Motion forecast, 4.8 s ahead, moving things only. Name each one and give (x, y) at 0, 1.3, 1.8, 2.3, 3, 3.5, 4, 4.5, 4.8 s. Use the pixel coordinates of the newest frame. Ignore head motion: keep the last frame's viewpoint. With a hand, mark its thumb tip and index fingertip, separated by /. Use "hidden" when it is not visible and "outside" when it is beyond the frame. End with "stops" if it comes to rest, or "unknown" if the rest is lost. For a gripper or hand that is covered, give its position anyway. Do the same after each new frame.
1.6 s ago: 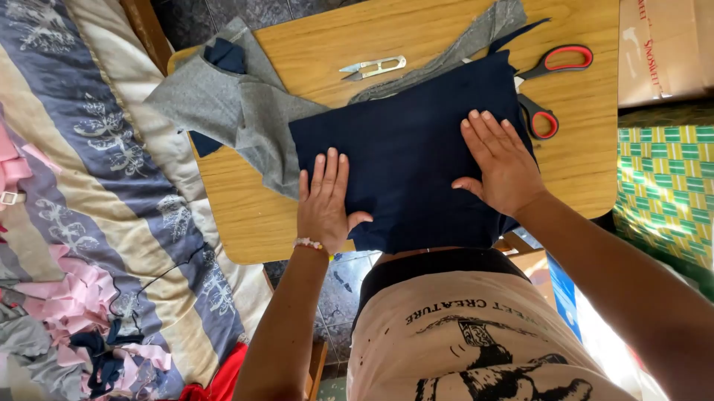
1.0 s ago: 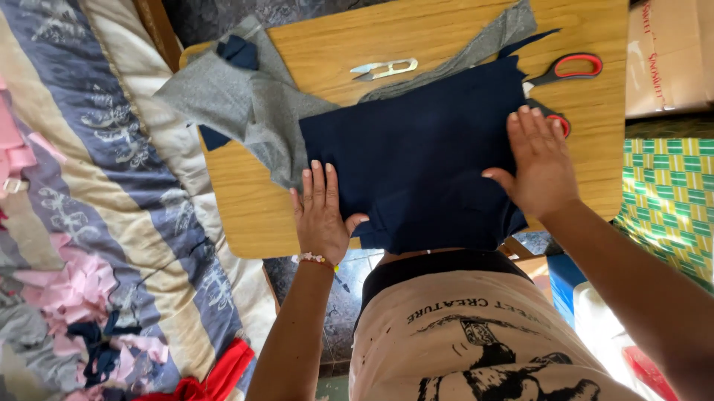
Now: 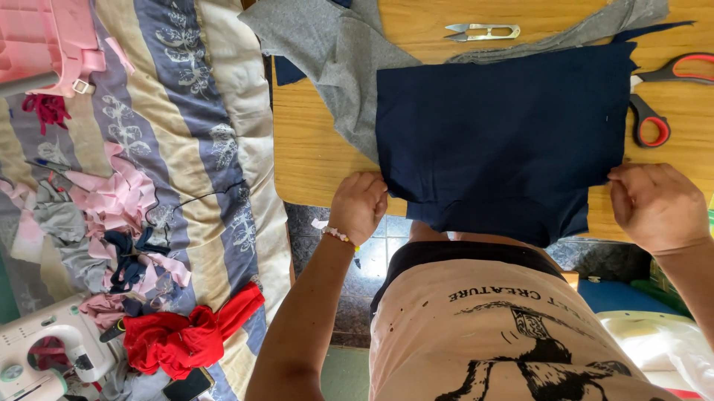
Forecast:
large navy fabric piece: (502, 139) (516, 71) (505, 134) (502, 136) (515, 98) (493, 108) (594, 73) outside outside
left hand: (380, 188)/(384, 190) outside (370, 206)/(373, 200) (428, 221)/(417, 231) (446, 138)/(450, 132) (494, 149)/(486, 157) (527, 146)/(487, 135) outside (679, 107)/(708, 69)

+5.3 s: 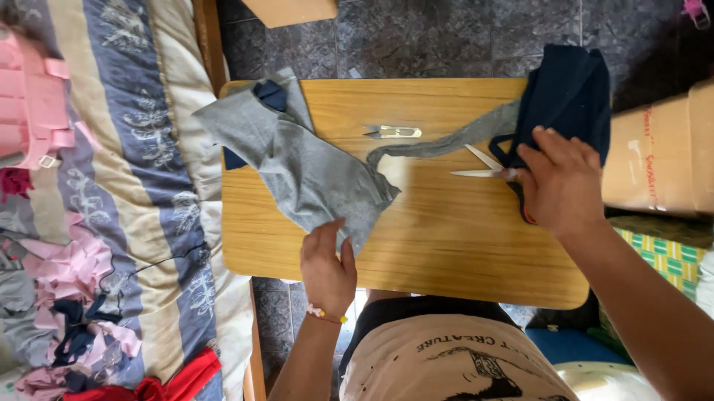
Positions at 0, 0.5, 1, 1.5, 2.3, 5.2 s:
large navy fabric piece: (567, 106) (550, 118) stops
gray sleeveless top: (303, 167) (282, 172) (292, 174) (278, 183) (252, 221) (371, 147)
left hand: (344, 240)/(343, 221) (258, 180)/(242, 177) (201, 201)/(200, 194) (197, 151)/(204, 146) (239, 218)/(243, 209) outside
right hand: (521, 171)/(521, 148) (302, 163)/(303, 155) (229, 110)/(226, 107) (193, 138)/(190, 105) (258, 220)/(243, 184) outside

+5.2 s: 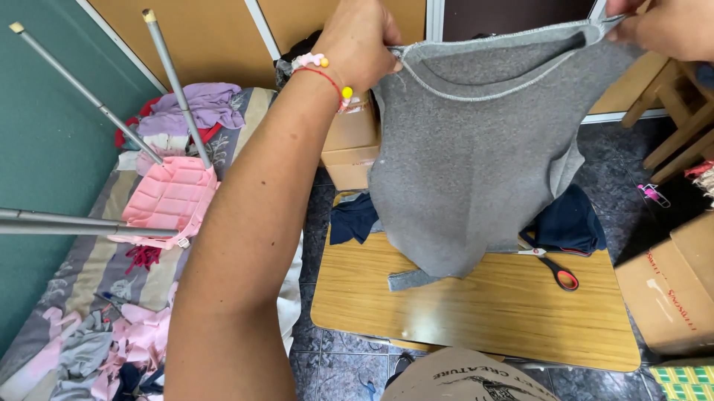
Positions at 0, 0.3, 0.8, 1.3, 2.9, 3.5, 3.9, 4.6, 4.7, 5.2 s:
gray sleeveless top: (474, 156) (464, 159) (462, 149) (455, 166) (494, 112) (499, 118) (498, 158) (498, 183) (494, 176) (485, 181)
left hand: (394, 69)/(379, 64) (401, 77)/(388, 72) (377, 71)/(395, 60) (388, 152)/(392, 156) outside outside (571, 58)/(582, 44) (536, 65)/(503, 58) (522, 59)/(491, 53) (537, 67)/(490, 67)
right hand: (610, 33)/(611, 26) (586, 70)/(586, 57) (569, 32)/(561, 47) (509, 160)/(505, 152) unknown

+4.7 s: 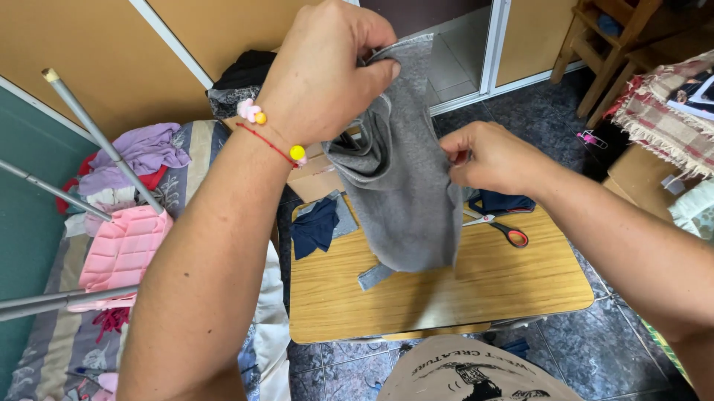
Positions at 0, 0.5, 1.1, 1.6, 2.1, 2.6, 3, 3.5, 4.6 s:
gray sleeveless top: (404, 178) (395, 185) (399, 193) (393, 185) (406, 183) (414, 192) (413, 220) (409, 249) (429, 255)
left hand: (389, 67)/(352, 70) (404, 72)/(357, 83) (366, 83)/(355, 98) (355, 68)/(345, 89) (329, 86)/(326, 104) (312, 141)/(317, 150) (315, 197)/(319, 201) (326, 238)/(330, 242) (391, 225)/(401, 225)
right hand: (464, 176)/(456, 179) (405, 195)/(400, 183) (462, 194)/(454, 195) (455, 189)/(457, 188) (481, 154)/(482, 147) (517, 136)/(517, 136) (486, 164)/(488, 163) (447, 212)/(446, 210) (467, 273)/(475, 274)

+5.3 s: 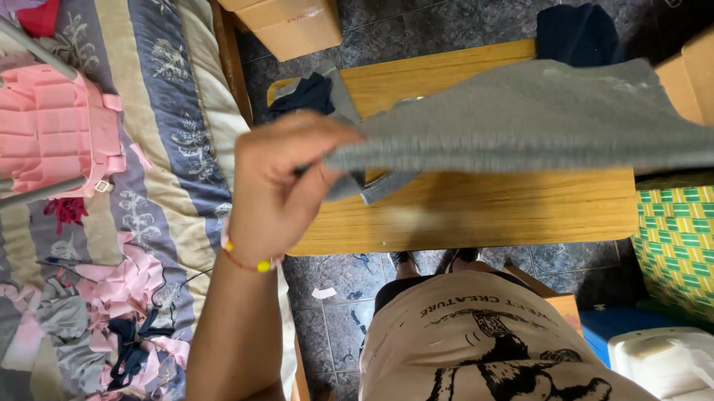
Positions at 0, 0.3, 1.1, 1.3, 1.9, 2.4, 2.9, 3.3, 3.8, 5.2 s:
gray sleeveless top: (524, 123) (489, 209) (463, 189) (455, 189) (453, 188) (446, 189) (452, 193) (442, 185) (428, 162) (397, 173)
left hand: (349, 152)/(373, 151) (387, 265)/(409, 264) (318, 209)/(317, 208) (320, 203)/(321, 200) (305, 195)/(311, 196) (314, 190)/(313, 188) (314, 196)/(313, 192) (311, 187)/(317, 186) stops

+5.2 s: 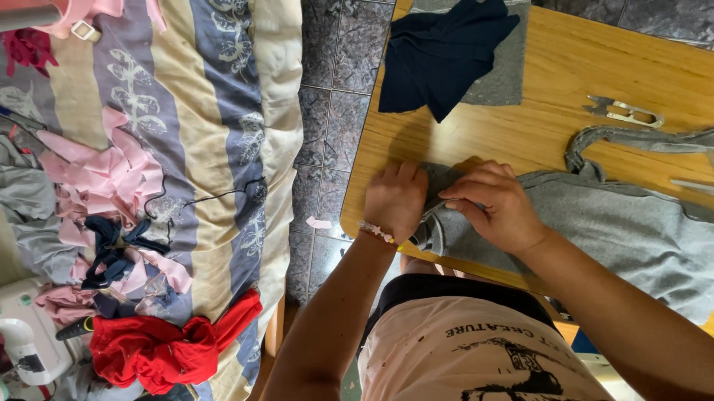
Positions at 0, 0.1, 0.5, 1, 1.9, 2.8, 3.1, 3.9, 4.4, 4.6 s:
gray sleeveless top: (575, 232) (575, 231) (577, 227) (572, 222) (564, 225) (609, 235) (640, 255) (643, 346) outside outside
left hand: (417, 178)/(418, 181) (417, 182)/(419, 182) (404, 174)/(405, 172) (413, 180)/(410, 174) (431, 219)/(417, 195) (429, 204)/(437, 195) (501, 260)/(509, 245) outside outside outside
right hand: (443, 200)/(441, 196) (443, 201)/(441, 196) (442, 195)/(438, 191) (422, 184)/(426, 180) (446, 196)/(451, 191) (498, 200)/(504, 157) (540, 225)/(536, 195) outside/(713, 257) outside outside

